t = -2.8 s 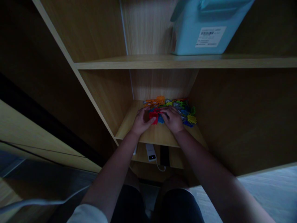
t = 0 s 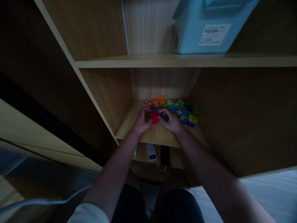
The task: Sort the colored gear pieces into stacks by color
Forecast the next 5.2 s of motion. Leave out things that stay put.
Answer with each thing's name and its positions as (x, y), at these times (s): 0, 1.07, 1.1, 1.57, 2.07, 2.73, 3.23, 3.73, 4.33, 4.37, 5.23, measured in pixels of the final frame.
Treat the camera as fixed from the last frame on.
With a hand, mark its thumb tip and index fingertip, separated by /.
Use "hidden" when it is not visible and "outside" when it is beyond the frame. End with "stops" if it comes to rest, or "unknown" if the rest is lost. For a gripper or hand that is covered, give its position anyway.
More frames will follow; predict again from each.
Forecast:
orange gear piece: hidden hidden hidden (155, 98) (151, 100) (145, 99) (142, 100) stops
left hand: (152, 118)/(150, 110) (156, 103)/(157, 103) (156, 103)/(157, 103) (152, 100)/(153, 99) (151, 101)/(151, 99) (155, 103)/(156, 104) (157, 105)/(158, 104) (157, 103)/(157, 103) (155, 105)/(156, 105) (155, 105)/(156, 106) (151, 99)/(152, 98)
right hand: (159, 117)/(159, 113) (169, 106)/(166, 110) (169, 106)/(166, 110) stops

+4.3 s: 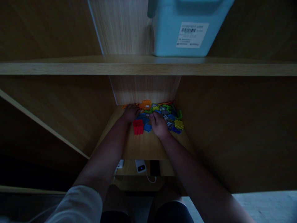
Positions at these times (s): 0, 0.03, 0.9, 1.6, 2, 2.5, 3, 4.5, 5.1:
red gear piece: hidden hidden (139, 104) (127, 105) (130, 109) (129, 108) (131, 116) (136, 121) (137, 122)
left hand: (140, 111)/(141, 111) (140, 111)/(141, 112) (134, 106)/(136, 105) (128, 110)/(126, 106) (129, 113)/(128, 111) (124, 111)/(123, 110) (130, 116)/(129, 113) (128, 115)/(131, 121) (137, 131)/(134, 116)
right hand: (151, 115)/(149, 119) (151, 115)/(149, 119) (151, 115)/(149, 119) (151, 115)/(149, 120) (150, 117)/(148, 120) (143, 124)/(139, 118) (137, 132)/(129, 121) (140, 126)/(141, 121) (142, 126)/(144, 118)

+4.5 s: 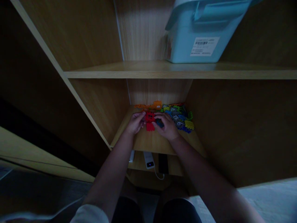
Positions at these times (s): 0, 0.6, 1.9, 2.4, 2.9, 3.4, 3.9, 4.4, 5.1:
red gear piece: hidden hidden hidden hidden (177, 103) (179, 111) (184, 120) (196, 141) (167, 112)
left hand: (144, 111)/(144, 118) (150, 126)/(147, 113) (151, 132)/(151, 119) (146, 118)/(148, 115) (145, 116)/(146, 115) stops
right hand: (153, 122)/(154, 118) (155, 122)/(157, 116) (166, 113)/(166, 111) (171, 107)/(175, 108) (173, 102)/(175, 105) (181, 113)/(183, 112) unknown

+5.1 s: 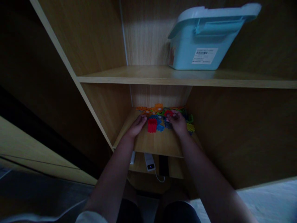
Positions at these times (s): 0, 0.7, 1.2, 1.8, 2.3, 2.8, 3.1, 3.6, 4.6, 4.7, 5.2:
stack of red gear pieces: (152, 126) (152, 126) (152, 127) (152, 125) (152, 126) (152, 125) (152, 125) (152, 125) (150, 126) (150, 126) (134, 125)
red gear piece: (169, 114) (164, 115) (153, 120) (153, 121) (152, 121) hidden hidden hidden hidden hidden hidden
left hand: (147, 117)/(148, 117) (153, 134)/(152, 119) (154, 133)/(152, 122) stops
right hand: (168, 114)/(171, 111) (164, 118)/(168, 114) (155, 124)/(158, 117) (154, 124)/(157, 117) (154, 125)/(156, 117) (162, 118)/(160, 117) (162, 122)/(158, 122) (162, 125)/(159, 123) (153, 133)/(154, 117) (152, 133)/(153, 117) (136, 132)/(139, 117)

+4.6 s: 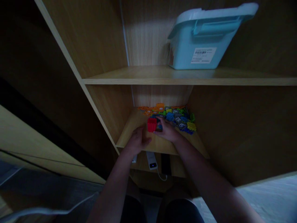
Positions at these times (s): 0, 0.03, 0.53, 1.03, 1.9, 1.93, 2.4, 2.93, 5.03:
stack of red gear pieces: (152, 125) (151, 125) (136, 124) (128, 120) stops
left hand: (150, 139)/(145, 128) (149, 140)/(144, 131) (150, 210)/(152, 200) (145, 214)/(146, 204) stops
right hand: (154, 132)/(155, 117) (154, 132)/(155, 117) (138, 131)/(141, 117) (131, 127)/(134, 115) (134, 123)/(133, 122) (134, 123)/(132, 122) (134, 124)/(131, 124) (133, 122)/(131, 122) (134, 125)/(132, 122)

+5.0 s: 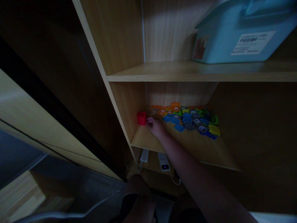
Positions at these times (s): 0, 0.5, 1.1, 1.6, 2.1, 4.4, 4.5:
right hand: (147, 124)/(146, 121) (148, 123)/(147, 121) (148, 122)/(146, 114) (148, 122)/(146, 117) (143, 121)/(147, 113) (148, 128)/(150, 114) (156, 128)/(155, 119)

